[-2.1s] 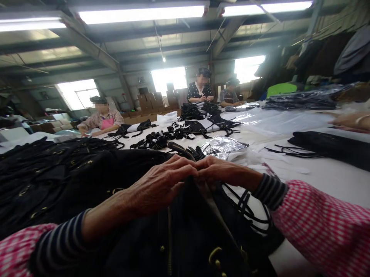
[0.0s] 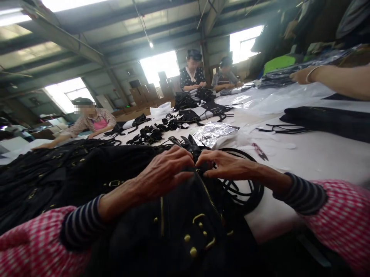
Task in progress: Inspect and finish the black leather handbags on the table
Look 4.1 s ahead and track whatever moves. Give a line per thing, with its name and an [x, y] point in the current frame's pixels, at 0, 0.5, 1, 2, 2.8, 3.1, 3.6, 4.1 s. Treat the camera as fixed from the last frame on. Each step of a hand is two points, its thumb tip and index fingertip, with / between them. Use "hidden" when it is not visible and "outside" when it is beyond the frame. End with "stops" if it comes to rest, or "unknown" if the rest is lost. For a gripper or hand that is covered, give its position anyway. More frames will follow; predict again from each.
black leather handbag with gold hardware: [150, 215] [141, 209] [146, 209] [146, 206] [140, 203] [136, 202] [141, 204] [148, 207]
left hand: [194, 174]/[194, 169] outside/[225, 257] outside/[220, 240] [219, 266]/[227, 239] [200, 230]/[213, 241] [212, 267]/[215, 262] [222, 275]/[212, 268] [196, 189]/[190, 165]
right hand: [206, 175]/[197, 173] [232, 217]/[215, 213] [224, 208]/[227, 215] [218, 195]/[214, 199] [222, 208]/[223, 213] [214, 195]/[215, 200] [206, 176]/[205, 175] [205, 180]/[200, 182]

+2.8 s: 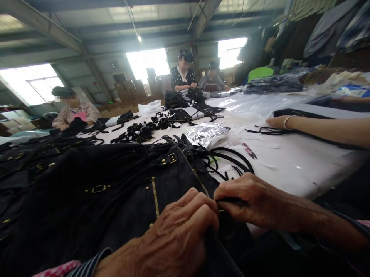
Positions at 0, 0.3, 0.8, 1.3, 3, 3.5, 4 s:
black leather handbag with gold hardware: [127, 208] [123, 207] [128, 209] [136, 211] [162, 169] stops
left hand: [205, 231]/[219, 241] [223, 270]/[222, 263] [232, 276]/[219, 270] [193, 188]/[186, 164] outside outside unknown
right hand: [223, 206]/[224, 211] [213, 193]/[214, 199] [203, 175]/[202, 174] [202, 179]/[197, 181] unknown

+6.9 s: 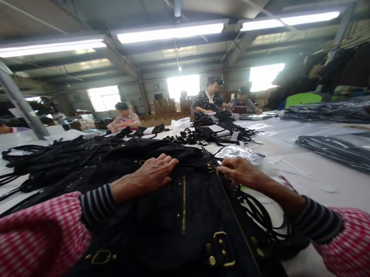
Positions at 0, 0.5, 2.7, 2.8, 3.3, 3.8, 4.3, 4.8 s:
black leather handbag with gold hardware: [165, 208] [169, 198] [169, 203] [179, 196] [172, 189] [170, 193] [172, 181] [169, 199]
left hand: [169, 179]/[176, 168] [174, 171]/[170, 167] [203, 145]/[200, 146] [204, 144]/[201, 144] [202, 133]/[200, 138] [194, 131]/[195, 138] [196, 131]/[196, 139] [197, 137]/[197, 143]
right hand: [217, 169]/[223, 175] [219, 162]/[213, 157] unknown

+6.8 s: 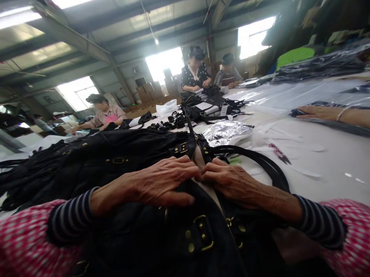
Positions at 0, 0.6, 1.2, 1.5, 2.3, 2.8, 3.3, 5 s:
black leather handbag with gold hardware: [150, 204] [144, 218] [145, 211] [143, 207] [140, 198] [139, 201] [136, 198] [143, 188]
left hand: [195, 199]/[197, 187] [174, 190]/[175, 180] [179, 187]/[169, 183] [174, 184]/[176, 177] [170, 168]/[168, 171] [176, 172]/[176, 172] [175, 175]/[176, 181] [176, 182]/[178, 182]
right hand: [212, 180]/[204, 186] [200, 170]/[198, 173] [183, 160]/[184, 160] [180, 163]/[182, 161] [181, 158]/[179, 161] [180, 171]/[181, 173] [186, 170]/[176, 171] [245, 162]/[237, 164]

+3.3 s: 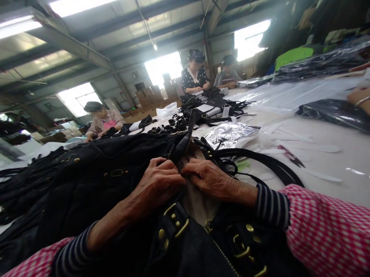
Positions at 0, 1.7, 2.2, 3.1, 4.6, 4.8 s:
black leather handbag with gold hardware: [139, 212] [147, 201] [145, 206] [140, 213] [139, 202] [139, 211]
left hand: [181, 184]/[183, 190] [183, 193]/[185, 192] [182, 195]/[185, 194] [180, 191]/[183, 192] [183, 190]/[185, 191] [183, 187]/[186, 189]
right hand: [192, 177]/[182, 179] [254, 167]/[246, 168] [247, 165]/[243, 167] [213, 162]/[220, 166] unknown

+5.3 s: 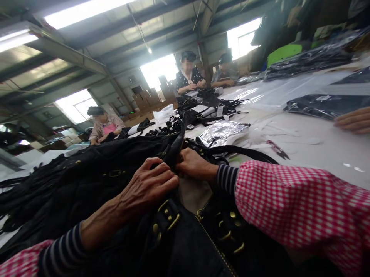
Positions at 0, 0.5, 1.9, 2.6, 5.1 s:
black leather handbag with gold hardware: [136, 212] [137, 210] [140, 221] [152, 197] hidden
left hand: [175, 182]/[178, 183] [176, 186]/[179, 184] [173, 172]/[173, 177] [180, 155]/[180, 158] unknown
right hand: [177, 168]/[175, 170] [186, 178]/[181, 178] [191, 176]/[176, 171] [194, 200]/[192, 199] [167, 134]/[165, 129]

